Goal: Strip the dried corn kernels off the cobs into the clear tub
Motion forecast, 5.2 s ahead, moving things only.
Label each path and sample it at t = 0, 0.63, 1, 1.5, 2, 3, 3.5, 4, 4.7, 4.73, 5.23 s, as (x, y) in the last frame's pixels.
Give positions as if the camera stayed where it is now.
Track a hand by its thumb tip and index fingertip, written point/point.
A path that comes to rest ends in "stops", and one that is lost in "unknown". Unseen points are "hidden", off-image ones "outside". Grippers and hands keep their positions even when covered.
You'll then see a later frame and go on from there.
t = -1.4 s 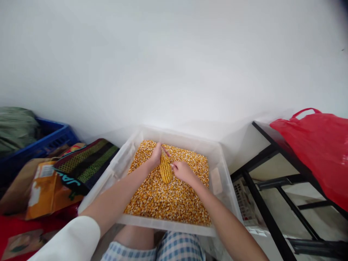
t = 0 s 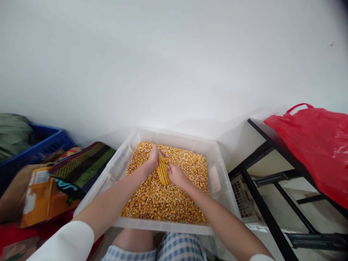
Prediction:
left hand: (157, 146)/(162, 150) (160, 146)/(163, 150) (161, 146)/(163, 150) (163, 147)/(166, 151) (158, 146)/(162, 151) (163, 147)/(167, 150) (164, 148)/(167, 152) (157, 147)/(160, 151) (160, 147)/(164, 150) stops
right hand: (169, 167)/(168, 171) (170, 168)/(171, 173) (171, 168)/(172, 173) (173, 169)/(173, 173) (169, 168)/(168, 171) (174, 170)/(175, 175) (173, 170)/(174, 174) (169, 168)/(168, 172) (171, 170)/(173, 175) (172, 170)/(173, 175) (170, 170)/(171, 175)

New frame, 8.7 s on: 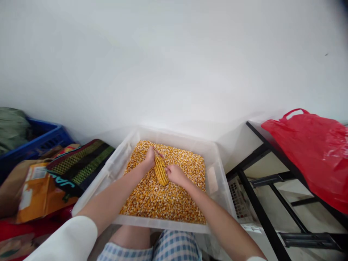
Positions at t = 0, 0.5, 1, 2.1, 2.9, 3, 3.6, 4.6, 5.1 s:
left hand: (155, 147)/(158, 150) (156, 147)/(159, 149) (157, 147)/(160, 150) (156, 147)/(158, 150) (159, 146)/(163, 150) (154, 146)/(159, 149) (157, 145)/(161, 149) (158, 146)/(161, 149) (163, 146)/(166, 150)

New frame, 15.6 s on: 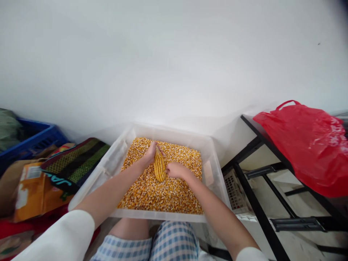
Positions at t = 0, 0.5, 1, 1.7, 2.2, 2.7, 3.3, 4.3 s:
yellow dried corn cob: (159, 165) (156, 165) (157, 166) (158, 166) (154, 159) (156, 157) (176, 202) (173, 178)
left hand: (156, 143)/(159, 145) (149, 144)/(154, 147) (150, 144)/(154, 146) (154, 142)/(157, 147) (146, 138)/(150, 141) (153, 135)/(154, 140) (191, 207)/(186, 206) (182, 162)/(182, 165)
right hand: (168, 173)/(168, 174) (164, 173)/(164, 172) (168, 171)/(168, 173) (167, 174)/(167, 175) (164, 167)/(165, 171) (172, 160)/(174, 164) (177, 156)/(181, 163) (179, 157)/(182, 158)

